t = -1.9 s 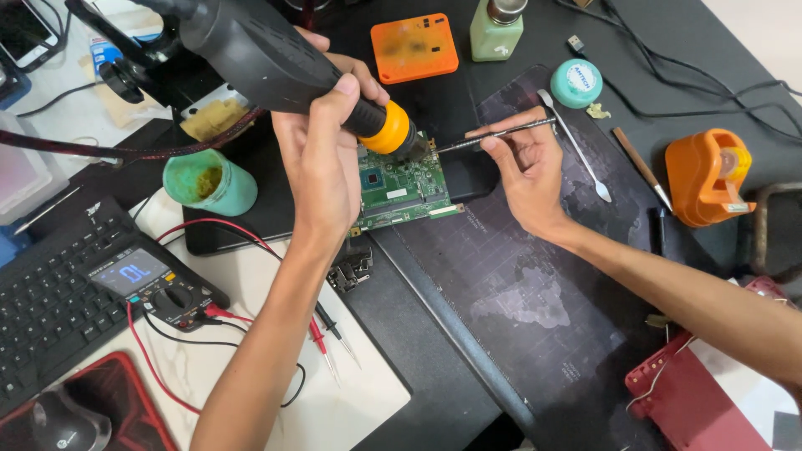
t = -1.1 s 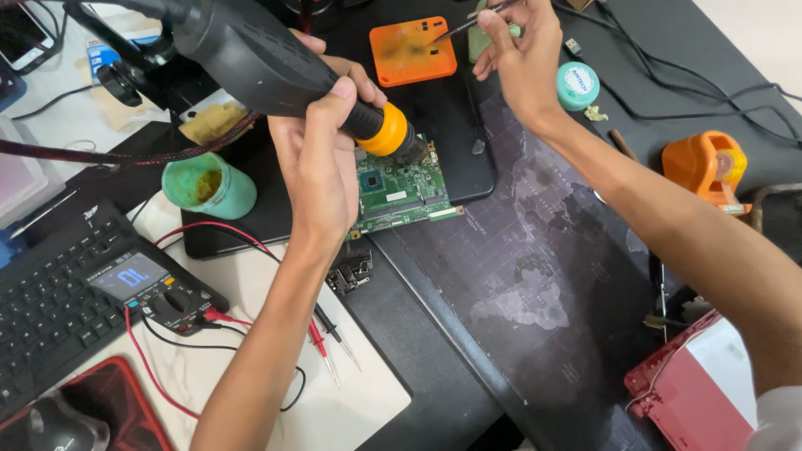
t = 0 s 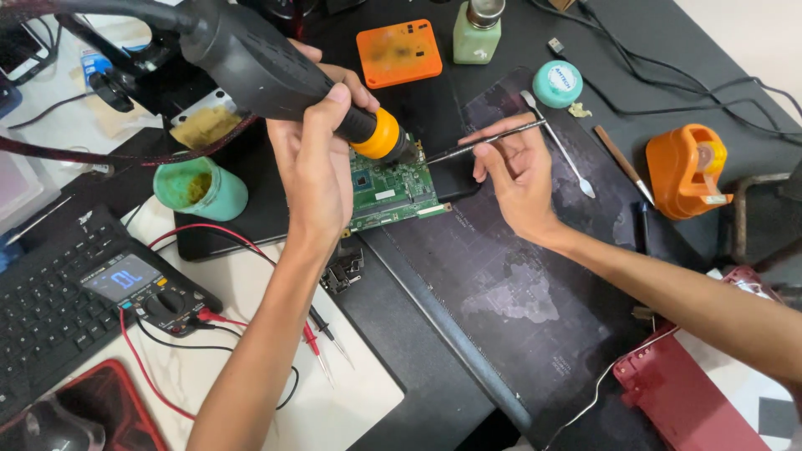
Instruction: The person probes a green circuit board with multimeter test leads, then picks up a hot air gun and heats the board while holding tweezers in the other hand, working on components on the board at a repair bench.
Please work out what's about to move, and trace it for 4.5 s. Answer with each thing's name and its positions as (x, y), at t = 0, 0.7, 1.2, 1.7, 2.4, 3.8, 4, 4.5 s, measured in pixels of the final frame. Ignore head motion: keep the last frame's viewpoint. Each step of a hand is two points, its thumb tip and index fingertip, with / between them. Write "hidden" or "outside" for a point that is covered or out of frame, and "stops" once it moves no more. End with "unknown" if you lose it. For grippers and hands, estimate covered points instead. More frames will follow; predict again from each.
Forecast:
right hand: (481, 145)/(493, 130) (470, 142)/(482, 129) (467, 143)/(477, 130) stops

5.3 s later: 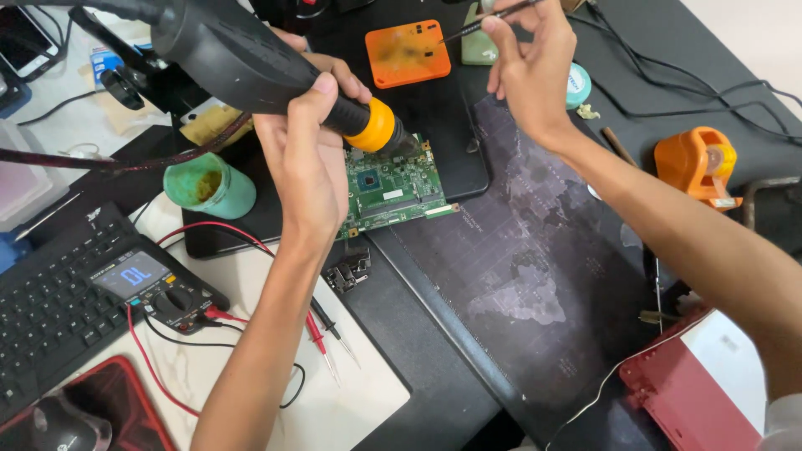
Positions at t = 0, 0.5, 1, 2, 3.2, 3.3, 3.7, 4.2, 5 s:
black and orange hot air gun: (271, 71) (270, 73) (266, 73) (314, 101) (305, 93) (302, 91) (292, 88) (300, 87) (273, 85)
thin metal tweezers: (490, 19) (470, 18) (501, 12) (507, 145) (486, 132) (486, 133) (485, 133) (483, 131) (486, 121)
left hand: (326, 85)/(303, 51) (328, 86)/(303, 52) (322, 86)/(298, 53) (355, 107)/(330, 66) (347, 96)/(321, 56) (344, 94)/(318, 53) (335, 93)/(311, 56) (342, 94)/(320, 58) (322, 89)/(300, 49)
right hand: (490, 22)/(504, 9) (469, 20)/(480, 12) (490, 24)/(504, 10) (508, 149)/(519, 137) (474, 141)/(482, 128) (474, 142)/(482, 129) (473, 140)/(480, 128) (472, 139)/(481, 129) (482, 123)/(491, 114)

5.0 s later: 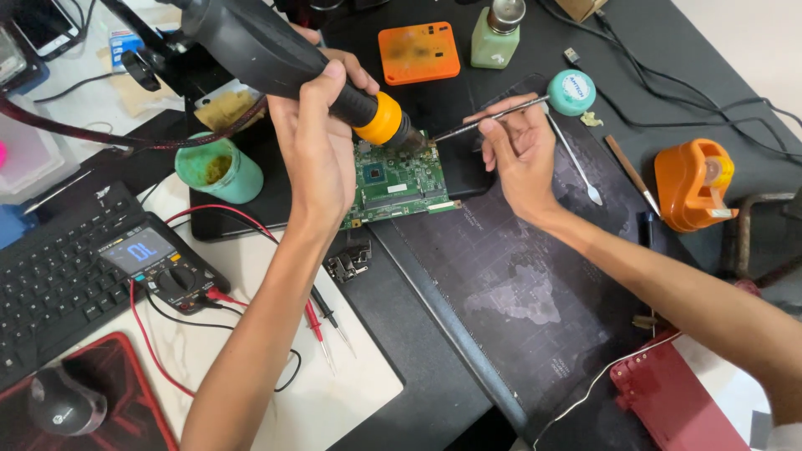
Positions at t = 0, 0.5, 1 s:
thin metal tweezers: (490, 118) (494, 21) (485, 15)
right hand: (485, 120)/(495, 111) (492, 22)/(505, 14) (485, 12)/(496, 1)

